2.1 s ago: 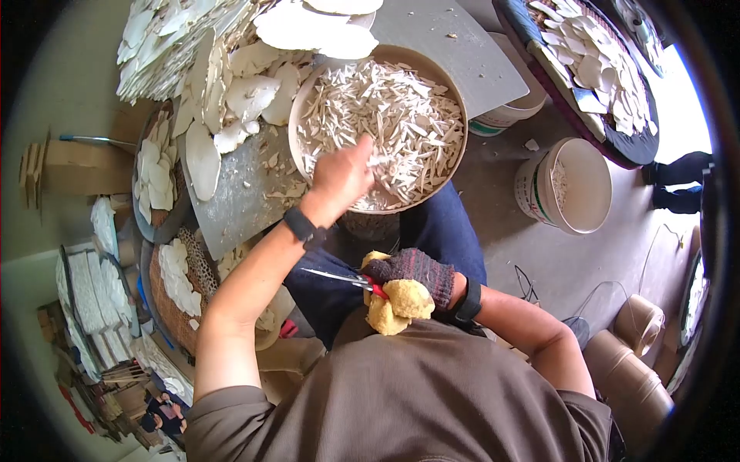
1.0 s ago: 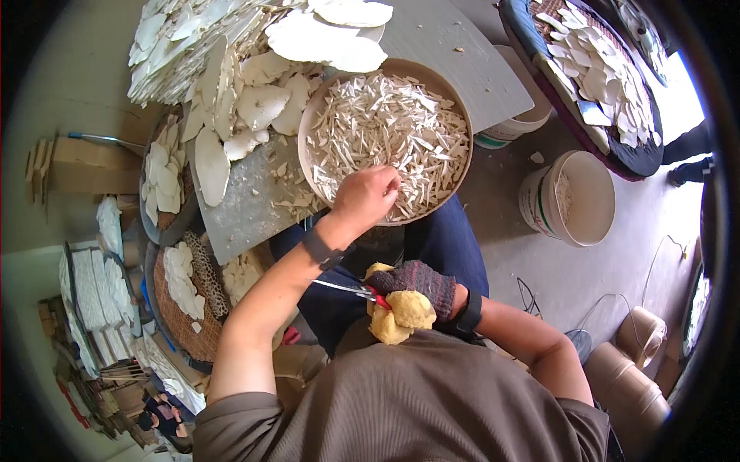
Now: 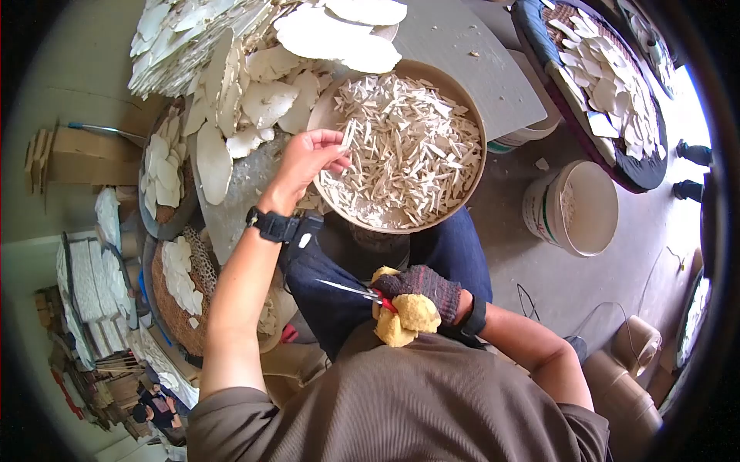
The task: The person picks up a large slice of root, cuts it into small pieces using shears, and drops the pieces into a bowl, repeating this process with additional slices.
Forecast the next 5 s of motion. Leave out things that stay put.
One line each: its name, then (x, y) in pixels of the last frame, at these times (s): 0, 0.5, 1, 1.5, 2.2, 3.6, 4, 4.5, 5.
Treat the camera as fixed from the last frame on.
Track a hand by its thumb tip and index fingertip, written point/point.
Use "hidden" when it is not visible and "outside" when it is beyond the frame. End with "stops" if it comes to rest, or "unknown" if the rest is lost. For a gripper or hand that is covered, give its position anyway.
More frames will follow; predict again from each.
red shears with yellow padded handles: (382, 300) (380, 305) (382, 298) (384, 299) (386, 300) (412, 283) (417, 285) (419, 289) (411, 295)
left hand: (344, 151)/(346, 144) (386, 147)/(378, 102) (354, 189)/(347, 157) (402, 212)/(397, 172) (396, 129)/(394, 124) (372, 169)/(373, 164) (411, 111)/(415, 107) (375, 124)/(380, 120) (351, 183)/(353, 182)
right hand: (387, 304)/(381, 293) (387, 308)/(376, 296) (388, 306)/(381, 295) (388, 302)/(385, 292) (391, 305)/(385, 293) (415, 296)/(410, 284) (421, 294)/(416, 282) (424, 296)/(414, 286) (419, 303)/(409, 297)

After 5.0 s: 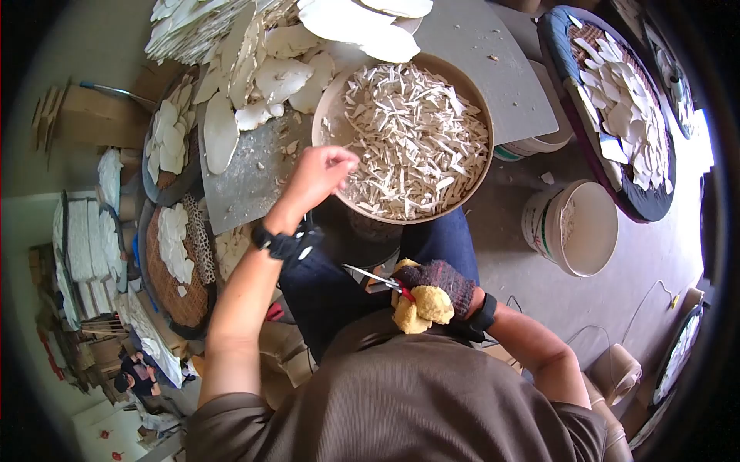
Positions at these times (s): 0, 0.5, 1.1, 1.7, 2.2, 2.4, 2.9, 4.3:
red shears with yellow padded handles: (399, 288) (399, 292) (385, 296) (389, 285) (396, 285) stops
left hand: (354, 167)/(356, 166) (351, 164)/(348, 164) (310, 216)/(307, 207) (348, 123)/(346, 122) (400, 111)/(402, 108) (370, 111)/(374, 110) (390, 98)/(392, 100) (380, 175)/(385, 171)
right hand: (406, 297)/(396, 289) (403, 299)/(395, 289) (391, 304)/(385, 293) (396, 294)/(392, 282) (402, 292)/(397, 279) (402, 289)/(399, 278) (404, 289)/(398, 275) (404, 294)/(402, 283)

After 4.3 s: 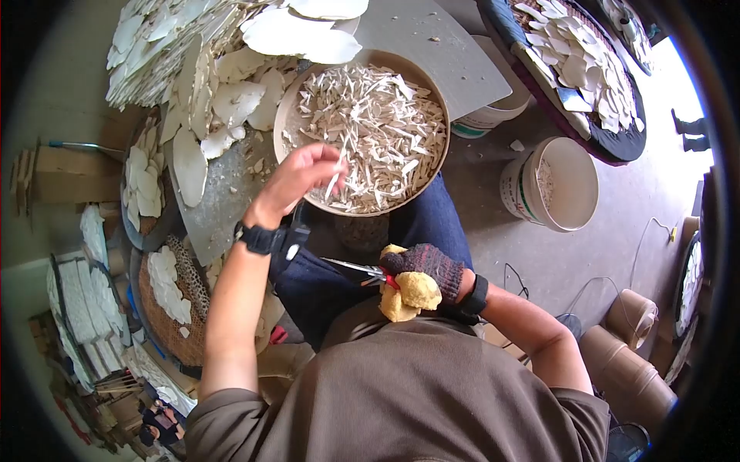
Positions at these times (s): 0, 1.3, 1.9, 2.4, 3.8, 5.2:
red shears with yellow padded handles: (386, 277) (383, 279) (374, 266) (349, 267) (341, 259) (370, 242)
large white root slice: (237, 102) (237, 102) (237, 102) (237, 102) (239, 179) (316, 221)
thin white root strip: (336, 171) (312, 209) hidden hidden hidden hidden
left hand: (342, 170)/(347, 166) (315, 200)/(319, 202) (243, 184)/(243, 177) (283, 203)/(282, 187) (229, 198)/(227, 200) (324, 236)/(289, 210)
right hand: (393, 282)/(388, 272) (390, 284)/(382, 273) (378, 276)/(372, 264) (354, 293)/(345, 270) (340, 258)/(339, 263) (361, 274)/(354, 255)

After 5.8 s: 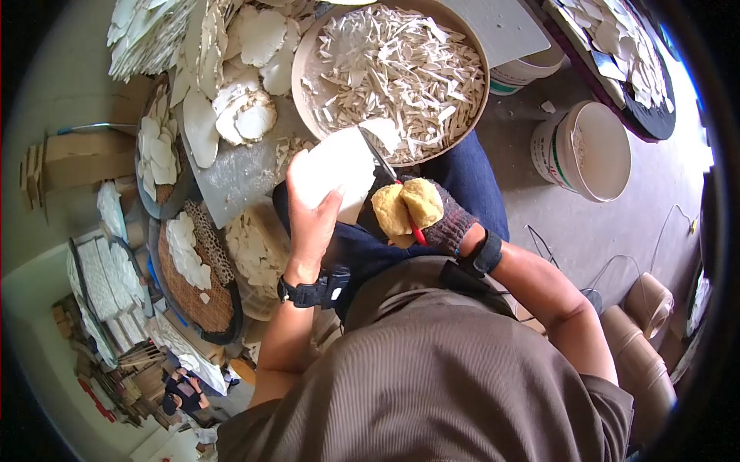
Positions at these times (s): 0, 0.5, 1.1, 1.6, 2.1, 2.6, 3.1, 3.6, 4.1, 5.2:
red shears with yellow padded handles: (398, 186) (403, 184) (389, 184) (366, 200) (346, 214) (354, 205) (351, 201) (352, 201) (349, 204) (346, 200)
large white root slice: (334, 171) (333, 160) (313, 149) (287, 181) (280, 209) (289, 197) (284, 195) (284, 195) (288, 204) (261, 203)
left hand: (341, 188)/(308, 155) (327, 180)/(285, 147) (310, 164)/(276, 140) (288, 189)/(261, 166) (281, 215)/(261, 190) (281, 205)/(262, 189) (287, 199)/(271, 178) (289, 200)/(275, 175) (290, 210)/(280, 177) (256, 195)/(251, 175)
right hand: (390, 211)/(383, 205) (395, 218)/(384, 197) (385, 212)/(375, 203) (363, 223)/(354, 215) (343, 236)/(338, 231) (352, 234)/(345, 220) (347, 227)/(344, 219) (347, 227)/(343, 218) (349, 234)/(343, 225) (354, 207)/(339, 221)

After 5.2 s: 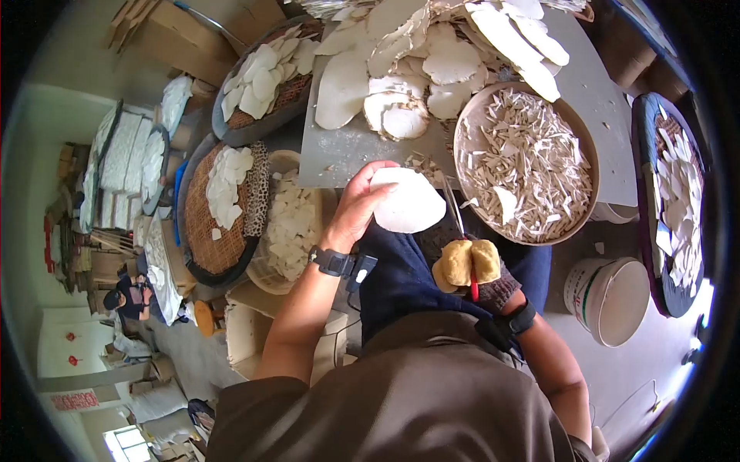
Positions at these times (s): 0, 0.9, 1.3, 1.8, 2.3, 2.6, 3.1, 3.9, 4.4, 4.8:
red shears with yellow padded handles: (466, 240) (456, 276) (469, 289) (483, 251) (472, 247) (467, 243) (461, 240) (456, 248) (456, 254) (478, 239)
large white root slice: (407, 200) (278, 64) hidden hidden hidden hidden hidden hidden hidden hidden
small white root offcut: (505, 203) (505, 203) (508, 202) (464, 205) (456, 198) (451, 194) (436, 205) (337, 185) hidden hidden
small round root slice with brown edge: (405, 121) (405, 121) (405, 121) (405, 121) (405, 121) (405, 121) (405, 121) (405, 121) (405, 117) (442, 168)
left hand: (394, 188)/(395, 168) (328, 108)/(326, 97) (507, 201)/(503, 189) (464, 200)/(463, 188) (459, 200)/(453, 188) (448, 198)/(448, 187) (438, 203)/(439, 187) (341, 188)/(340, 171) (398, 125)/(386, 107) (430, 166)/(430, 155)
right hand: (468, 249)/(450, 253) (453, 289)/(450, 275) (463, 298)/(460, 284) (472, 267)/(466, 253) (456, 270)/(454, 256) (450, 269)/(450, 255) (452, 263)/(444, 248) (444, 285)/(446, 262) (445, 290)/(450, 260) (468, 257)/(463, 248)

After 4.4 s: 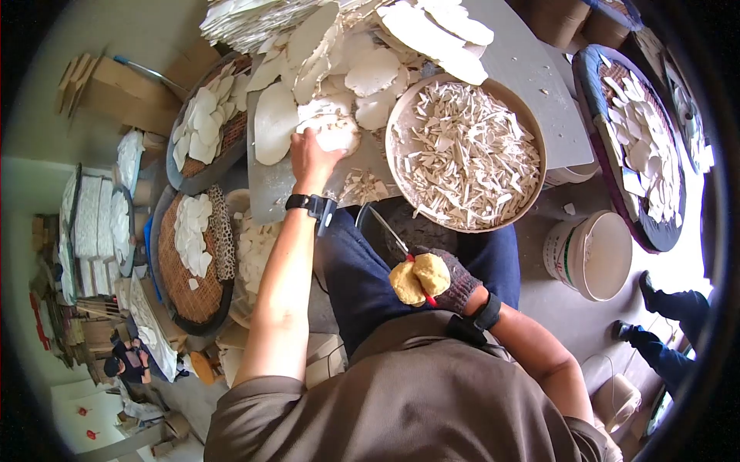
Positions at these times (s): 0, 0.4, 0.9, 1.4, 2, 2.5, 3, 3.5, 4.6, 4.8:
red shears with yellow padded handles: (410, 259) (427, 240) (421, 240) (389, 231) (391, 237) (402, 233) (408, 235) (404, 240) (405, 242) (403, 233)
small round root slice with brown edge: (336, 137) (375, 181) (381, 198) (357, 203) (351, 212) (359, 202) (366, 203) (354, 198) (371, 212) (375, 213)
left hand: (331, 147)/(316, 132) (363, 182)/(362, 171) (381, 200)/(363, 179) (352, 205)/(344, 182) (349, 214)/(348, 190) (356, 205)/(340, 185) (362, 204)/(351, 185) (353, 200)/(330, 183) (368, 210)/(367, 191) (369, 207)/(368, 193)
right hand: (408, 295)/(406, 265) (420, 260)/(414, 252) (411, 278)/(409, 257) (381, 257)/(377, 247) (383, 269)/(379, 255) (394, 259)/(390, 248) (399, 266)/(396, 249) (395, 267)/(392, 256) (394, 263)/(391, 254) (394, 265)/(390, 247)

